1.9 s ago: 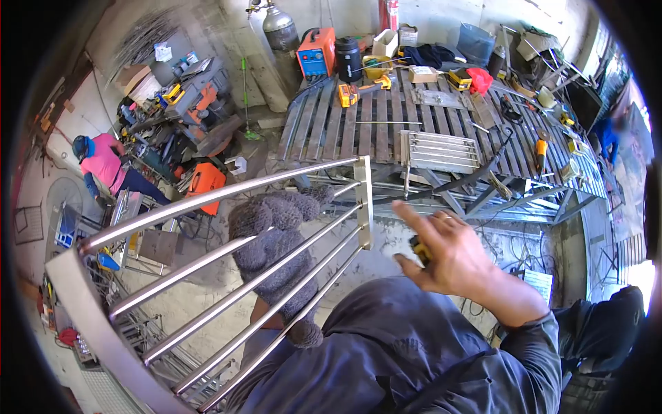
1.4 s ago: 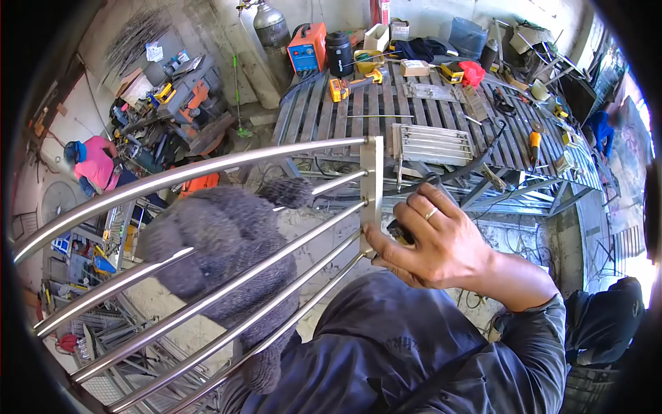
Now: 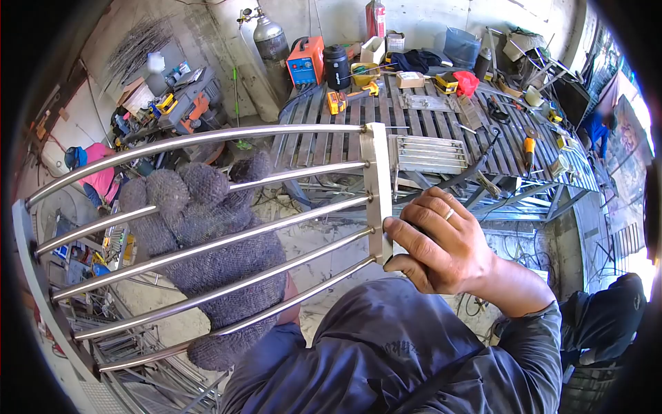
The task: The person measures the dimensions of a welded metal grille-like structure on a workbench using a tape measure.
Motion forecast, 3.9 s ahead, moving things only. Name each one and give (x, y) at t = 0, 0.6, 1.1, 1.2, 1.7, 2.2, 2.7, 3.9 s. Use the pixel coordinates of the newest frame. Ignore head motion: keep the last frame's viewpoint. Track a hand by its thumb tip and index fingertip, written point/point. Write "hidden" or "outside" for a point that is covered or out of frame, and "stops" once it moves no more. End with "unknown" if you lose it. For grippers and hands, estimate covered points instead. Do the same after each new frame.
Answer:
welded steel five-rod grille: (222, 241) (273, 184) (323, 175) (329, 175) (376, 209) (382, 210) (355, 169) (369, 185)
yellow and black tape measure: (412, 230) (448, 266) (475, 265) (479, 267) (499, 274) (503, 270) (469, 244) (454, 249)
left hand: (247, 218)/(261, 191) (319, 214)/(328, 191) (442, 243)/(442, 220) (446, 254)/(448, 230) (456, 261)/(455, 236) (447, 239)/(437, 214) (366, 173)/(342, 168) (397, 215)/(379, 199)
right hand: (391, 267)/(387, 223) (495, 233)/(456, 193) (535, 238)/(493, 204) (538, 243)/(502, 209) (531, 282)/(508, 209) (538, 294)/(525, 210) (488, 214)/(487, 204) (459, 209)/(449, 228)

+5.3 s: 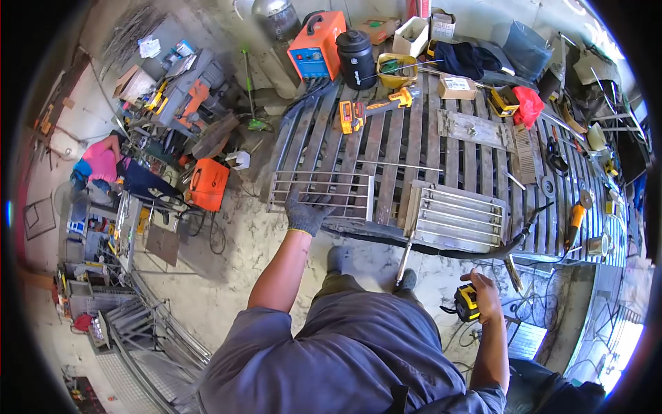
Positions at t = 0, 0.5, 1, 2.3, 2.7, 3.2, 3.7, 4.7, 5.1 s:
welded steel five-rod grille: (323, 195) (322, 189) (319, 189) (317, 159) (314, 166) (306, 161) stops
yellow and black tape measure: (468, 302) (393, 285) (369, 266) (404, 145) stops
left hand: (295, 184)/(313, 181) (309, 177)/(312, 179) (309, 205)/(315, 169) (298, 177)/(305, 140) (300, 180)/(310, 143) (337, 183)/(345, 163) (396, 171)/(411, 161) (460, 255)/(456, 218) (471, 246)/(473, 206)
right hand: (474, 269)/(462, 281) (416, 253)/(398, 262) (373, 259)/(375, 252) (383, 191)/(388, 165) (396, 258)/(412, 240) (375, 305)/(398, 293) (434, 333)/(454, 319) (490, 302)/(501, 280) (474, 253)/(477, 229)

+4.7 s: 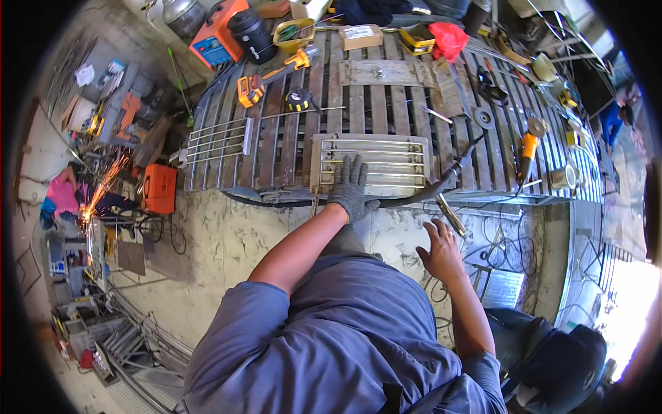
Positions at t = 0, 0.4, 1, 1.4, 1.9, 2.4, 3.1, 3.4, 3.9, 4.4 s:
left hand: (377, 202)/(363, 164) (386, 191)/(381, 148) unknown
right hand: (420, 251)/(428, 223) (390, 197)/(388, 171) (452, 181)/(450, 160) (469, 225)/(476, 204) (462, 291)/(469, 283) (432, 331)/(435, 331) (453, 288)/(459, 281) (484, 203)/(495, 190) (487, 153)/(497, 146) (486, 153)/(497, 146)

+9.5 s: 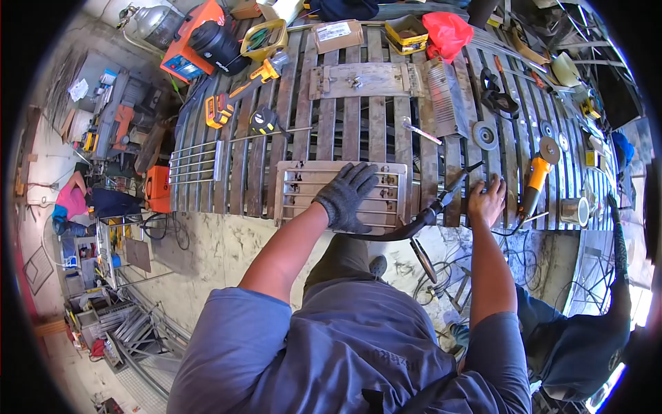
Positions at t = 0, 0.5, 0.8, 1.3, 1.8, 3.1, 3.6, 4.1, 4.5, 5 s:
right hand: (483, 182)/(498, 175) (483, 181)/(499, 174) (483, 182)/(498, 174) (483, 182)/(498, 174) (483, 182)/(498, 175) (483, 182)/(498, 174) (483, 182)/(498, 175) (487, 186)/(496, 177) (475, 247)/(481, 236) (431, 329)/(436, 323)

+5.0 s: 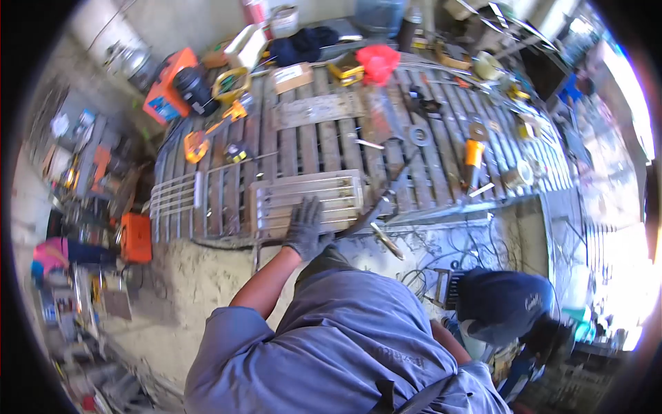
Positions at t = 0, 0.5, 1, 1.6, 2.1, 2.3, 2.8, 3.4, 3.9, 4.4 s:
left hand: (330, 235)/(318, 203) (338, 222)/(324, 193) (312, 269)/(307, 232) (236, 326)/(234, 307) (229, 328)/(225, 318) (228, 327)/(224, 319) (225, 326)/(222, 319) (225, 326)/(222, 320) (225, 328)/(222, 324) (225, 329)/(222, 326)
right hand: (418, 321)/(421, 315) (408, 321)/(411, 316) (394, 362)/(392, 369) (326, 373)/(329, 378) (347, 375)/(349, 379) (339, 374)/(340, 381) (341, 367)/(344, 374) (341, 366)/(345, 371) (337, 374)/(339, 379) (340, 370)/(344, 375)

